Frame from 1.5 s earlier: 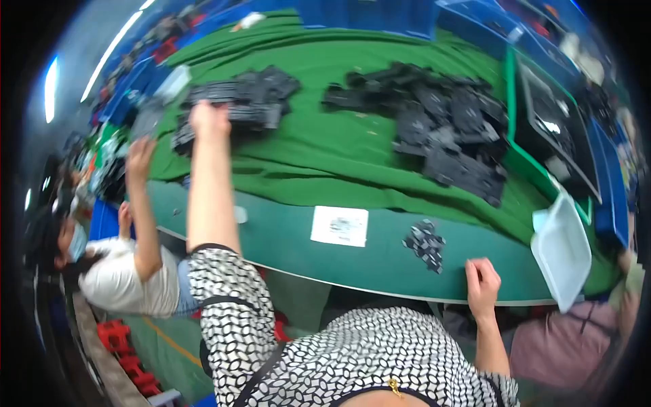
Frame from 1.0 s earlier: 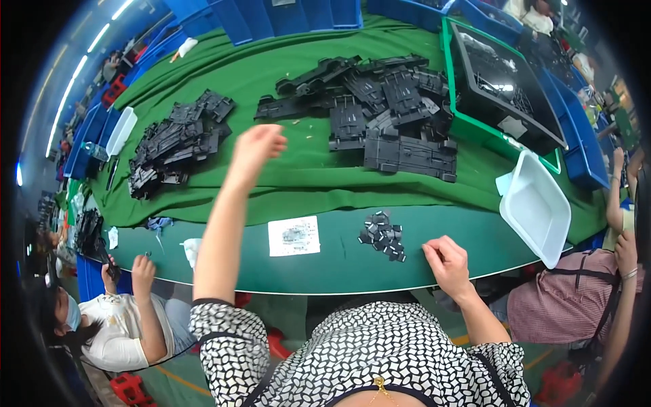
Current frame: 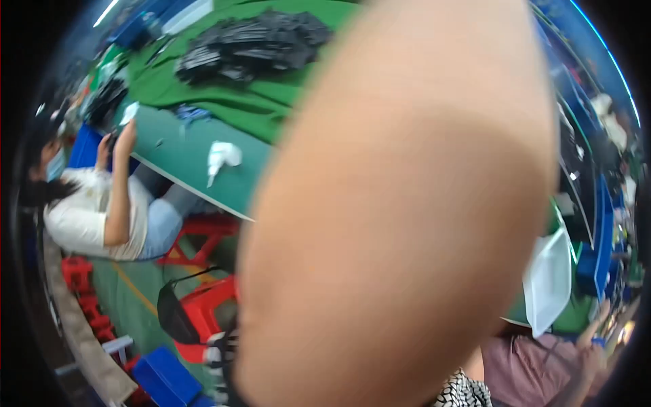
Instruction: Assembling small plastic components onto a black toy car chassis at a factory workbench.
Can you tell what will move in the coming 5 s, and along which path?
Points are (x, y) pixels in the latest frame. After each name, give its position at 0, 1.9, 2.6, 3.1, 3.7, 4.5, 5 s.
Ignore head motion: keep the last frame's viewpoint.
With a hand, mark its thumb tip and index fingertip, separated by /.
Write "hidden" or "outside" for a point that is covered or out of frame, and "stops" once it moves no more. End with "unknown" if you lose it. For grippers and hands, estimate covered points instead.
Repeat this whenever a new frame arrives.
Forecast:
black toy car chassis: hidden (442, 74) (496, 142) (489, 138) stops
black toy car chassis: (408, 67) (408, 67) (408, 67) (395, 71) (408, 178) (345, 181) (410, 247)
left hand: (389, 94)/(363, 89) (439, 69)/(412, 68) (478, 122)/(480, 113) (387, 80)/(393, 69) (386, 148)/(402, 146) (311, 173)/(332, 156) (387, 229)/(387, 231)
right hand: (463, 268)/(462, 270) (455, 267)/(456, 270) (455, 265)/(456, 268) (456, 262)/(457, 264) (526, 344)/(522, 326) unknown

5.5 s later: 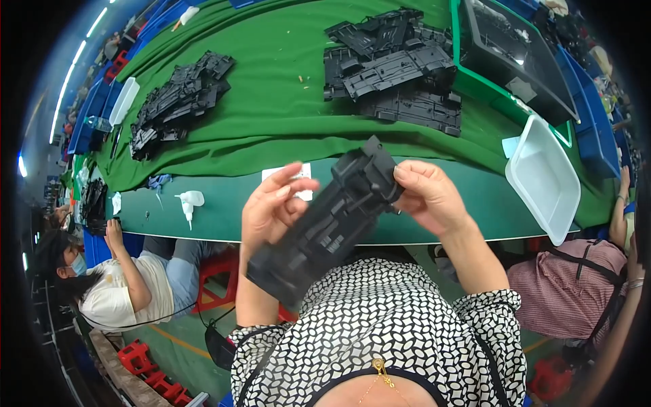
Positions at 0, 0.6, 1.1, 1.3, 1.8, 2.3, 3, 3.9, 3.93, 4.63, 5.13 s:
black toy car chassis: (325, 222) (268, 222) (277, 235) (278, 234) (277, 233) (273, 237) (268, 242) (267, 241) (267, 241) (266, 229) (271, 234)
small black plastic component: hidden hidden (404, 177) (397, 176) (398, 177) (384, 171) (306, 180) (305, 182) (302, 178) (315, 179) (295, 179)
left hand: (279, 192)/(299, 166) (213, 231)/(257, 177) (229, 239)/(270, 197) (230, 236)/(272, 196) (229, 236)/(269, 196) (227, 244)/(267, 203) (225, 252)/(262, 210) (222, 250)/(261, 207) (221, 250)/(260, 207) (218, 236)/(253, 196) (224, 240)/(259, 201)
right hand: (398, 170)/(396, 184) (391, 232)/(388, 228) (408, 186)/(406, 175) (404, 181)/(405, 173) (404, 182)/(408, 174) (387, 177)/(384, 171) (319, 181)/(311, 179) (310, 181)/(310, 178) (309, 179)/(309, 175) (319, 175)/(331, 176) (309, 182)/(308, 179)

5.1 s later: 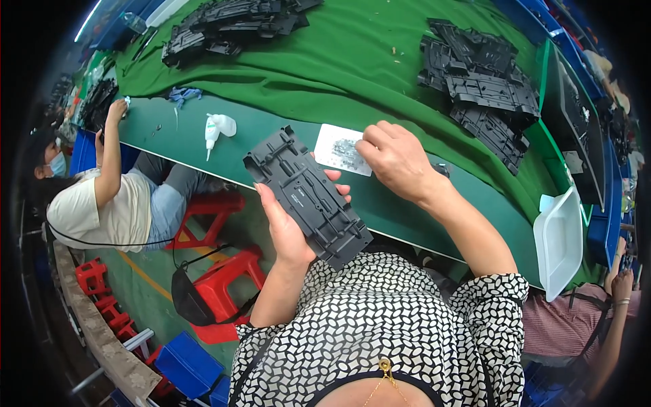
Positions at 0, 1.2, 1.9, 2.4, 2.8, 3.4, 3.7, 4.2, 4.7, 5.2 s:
black toy car chassis: (307, 197) (323, 180) (329, 179) (330, 178) (327, 179) (334, 199) (333, 193) (313, 194) (313, 193) (300, 197)
small black plastic component: (357, 148) (395, 218) (394, 230) (392, 231) (395, 231) (393, 228) (392, 234) hidden hidden hidden
small black plastic component: hidden hidden hidden hidden hidden hidden hidden (444, 219) (447, 213) (421, 188)
left hand: (254, 186)/(309, 156) (264, 162)/(329, 133) (265, 165)/(345, 134) (266, 173)/(349, 136) (260, 180)/(342, 138) (247, 234)/(348, 156) (253, 214)/(343, 152) (255, 187)/(310, 152) (257, 185)/(312, 153) (246, 192)/(305, 161)
right hand: (370, 157)/(371, 153) (409, 224)/(409, 215) (411, 240)/(405, 230) (409, 245)/(403, 233) (412, 238)/(411, 228) (401, 234)/(395, 245) (399, 243)/(394, 249) (449, 227)/(454, 221) (451, 220)/(455, 217) (428, 193)/(426, 187)

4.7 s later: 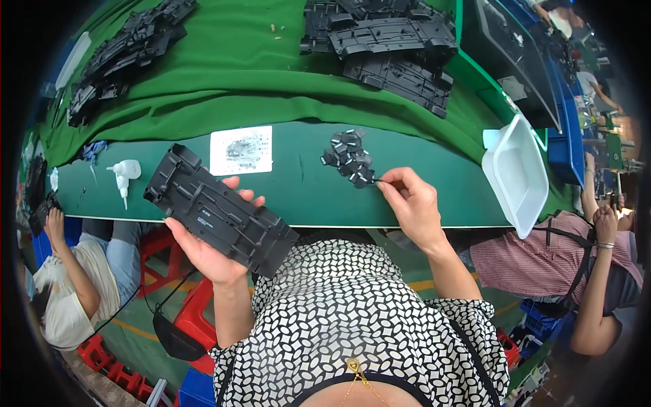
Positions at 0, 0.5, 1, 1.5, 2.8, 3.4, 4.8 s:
black toy car chassis: (219, 211) (209, 219) (201, 224) (205, 222) (213, 194) (207, 211) (213, 184)
small black plastic component: (375, 180) (332, 165) (260, 147) (264, 148) (281, 145) (258, 149) (278, 243)
left hand: (166, 223)/(205, 171) (161, 233)/(201, 182) (159, 239)/(201, 192) (162, 236)/(206, 190) (163, 194)/(214, 151) (160, 213)/(203, 170) (161, 177)/(230, 141)
right hand: (382, 186)/(386, 182) (341, 168)/(338, 162) (280, 150)/(275, 147) (271, 141)/(275, 139) (294, 154)/(296, 149) (270, 148)/(271, 145) (302, 242)/(286, 238)

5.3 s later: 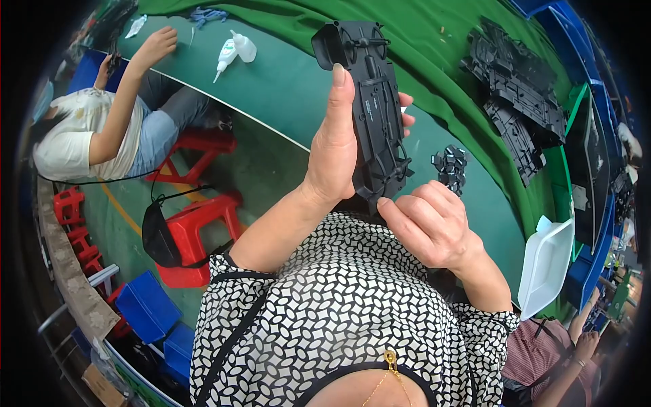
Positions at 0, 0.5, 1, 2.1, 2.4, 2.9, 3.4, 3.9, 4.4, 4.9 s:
black toy car chassis: (371, 110) (375, 106) (354, 92) (358, 93) (342, 101) outside stops
black toy car chassis: (477, 56) (477, 56) (477, 56) (477, 56) (477, 56) (477, 56) (477, 56) (468, 44) (515, 113) (470, 218)
small black plastic component: (375, 203) (376, 203) (376, 189) (387, 192) hidden hidden hidden hidden hidden hidden
left hand: (326, 67)/(395, 87) (330, 71)/(401, 88) (304, 87)/(384, 76) (317, 106)/(399, 81) (283, 64)/(350, 57) outside outside (465, 42)/(450, 26) (465, 79)/(474, 68) (434, 178)/(451, 174)
right hand: (395, 217)/(391, 203) (396, 218)/(393, 203) (407, 202)/(408, 195) (391, 196)/(385, 207) (469, 213)/(466, 217) (465, 222)/(465, 228) (458, 222)/(461, 227) (458, 221)/(461, 226) (495, 218)/(495, 212) (474, 227)/(473, 194)

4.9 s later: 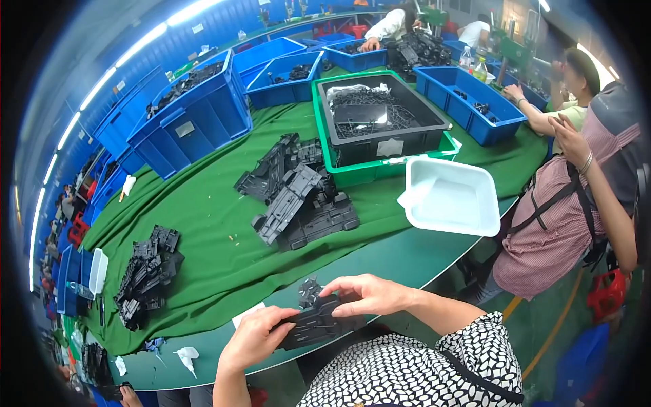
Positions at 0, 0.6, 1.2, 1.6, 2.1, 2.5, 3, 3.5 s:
black toy car chassis: (317, 322) (266, 301) (252, 346) (256, 367) (262, 359) stops
small black plastic component: hidden hidden hidden hidden hidden (335, 298) (338, 293) (323, 289)
left hand: (291, 328)/(295, 314) (233, 352)/(240, 307) (209, 356)/(225, 318) (214, 370)/(234, 339) (230, 366)/(256, 334) stops
right hand: (336, 313)/(322, 298) (321, 295)/(303, 283) (405, 114)/(399, 99) (346, 287)/(344, 283) (347, 284)/(344, 281) (344, 302)/(340, 293) (347, 290)/(344, 285) (328, 287)/(323, 283)

